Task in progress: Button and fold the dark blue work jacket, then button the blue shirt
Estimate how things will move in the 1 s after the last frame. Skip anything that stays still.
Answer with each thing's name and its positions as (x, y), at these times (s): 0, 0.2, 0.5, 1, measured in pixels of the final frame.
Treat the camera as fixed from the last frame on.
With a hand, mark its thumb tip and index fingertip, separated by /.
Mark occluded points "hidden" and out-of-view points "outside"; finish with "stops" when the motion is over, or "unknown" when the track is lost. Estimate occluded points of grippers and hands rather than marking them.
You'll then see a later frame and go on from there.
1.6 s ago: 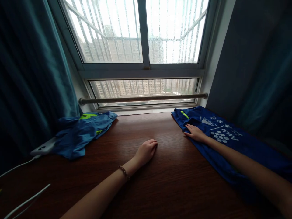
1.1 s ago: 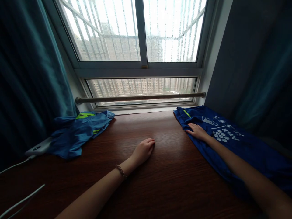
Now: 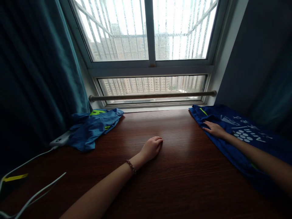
dark blue work jacket: (240, 139) (240, 137) (230, 136) (230, 136)
left hand: (161, 143)/(165, 141) (161, 144)/(165, 142) (161, 144)/(164, 142) (137, 134)/(137, 129)
right hand: (204, 128)/(204, 123) (200, 126)/(203, 123) (170, 128)/(175, 123) (163, 136)/(164, 131)

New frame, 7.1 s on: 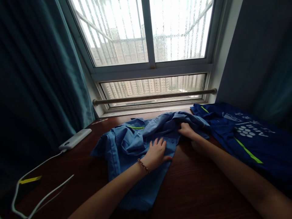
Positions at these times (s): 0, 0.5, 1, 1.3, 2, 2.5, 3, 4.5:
light blue button shirt: (145, 149) (158, 156) (160, 159) (159, 158) (148, 163) (151, 163) (162, 163) (163, 159)
left hand: (173, 159)/(169, 141) (182, 167)/(183, 160) (192, 200)/(192, 172) (192, 186)/(192, 164) (156, 132)/(158, 135) (161, 138)/(161, 140) (162, 144)/(162, 146) (181, 177)/(163, 181)

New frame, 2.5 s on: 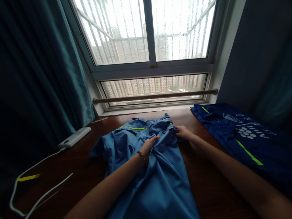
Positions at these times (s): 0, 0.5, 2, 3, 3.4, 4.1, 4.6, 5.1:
light blue button shirt: (150, 163) (161, 163) (162, 159) (164, 163) (163, 161) (165, 166) stops
left hand: (160, 138)/(160, 140) (162, 143)/(162, 146) (180, 178)/(162, 181) (159, 135)/(160, 138) (157, 132)/(159, 132) (158, 135)/(156, 134) (157, 131)/(155, 130) (157, 131)/(155, 131)
right hand: (175, 133)/(176, 130) (205, 113)/(208, 110) (167, 127)/(165, 121) (161, 125)/(162, 124) (159, 136)/(160, 136) (161, 133)/(159, 134) (159, 130)/(156, 130) (159, 129)/(156, 129)

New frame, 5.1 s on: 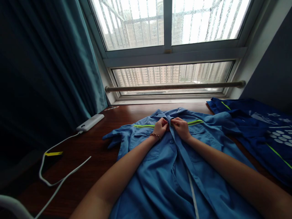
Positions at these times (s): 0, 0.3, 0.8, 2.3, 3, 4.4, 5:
light blue button shirt: (176, 161) (177, 162) (177, 162) (177, 162) (172, 158) stops
left hand: (169, 124)/(167, 124) (169, 125)/(168, 125) (169, 124)/(167, 126) (170, 124)/(166, 119) (165, 120)/(166, 114) (172, 135)/(166, 134) (172, 134)/(166, 135)
right hand: (173, 122)/(169, 122) (172, 123)/(170, 123) (170, 126)/(170, 125) (174, 118)/(172, 122) (169, 142)/(169, 138) (173, 133)/(168, 133) (171, 137)/(171, 136)

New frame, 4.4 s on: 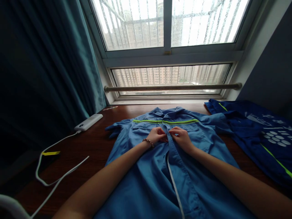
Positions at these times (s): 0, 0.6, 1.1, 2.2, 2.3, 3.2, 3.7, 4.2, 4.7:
left hand: (170, 135)/(165, 134) (170, 133)/(165, 135) (167, 132)/(162, 130) (165, 132)/(162, 124) (164, 132)/(163, 124) (165, 132)/(166, 130) (164, 140)/(166, 139) (167, 140)/(167, 138) (170, 143)/(168, 140)
right hand: (171, 133)/(167, 133) (169, 137)/(169, 136) (167, 138)/(169, 134) (167, 151)/(172, 150) (169, 155)/(172, 154) (172, 134)/(173, 136) (167, 141)/(167, 138) (176, 138)/(173, 137) (170, 138)/(171, 136)

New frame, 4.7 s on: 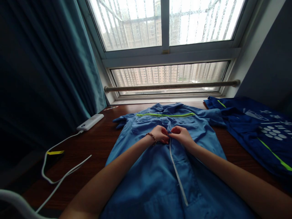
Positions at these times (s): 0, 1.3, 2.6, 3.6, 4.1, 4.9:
light blue button shirt: (169, 153) (169, 153) (168, 153) (169, 153) (167, 152) (165, 144)
left hand: (171, 139)/(169, 136) (173, 129)/(169, 132) (169, 132)/(170, 126) (172, 136)/(170, 127) (169, 133)/(166, 128) (164, 125)/(164, 120)
right hand: (170, 134)/(171, 133) (172, 132)/(170, 130) (173, 133)/(174, 131) (171, 128)/(173, 132) (168, 147)/(171, 146) (174, 136)/(175, 134)

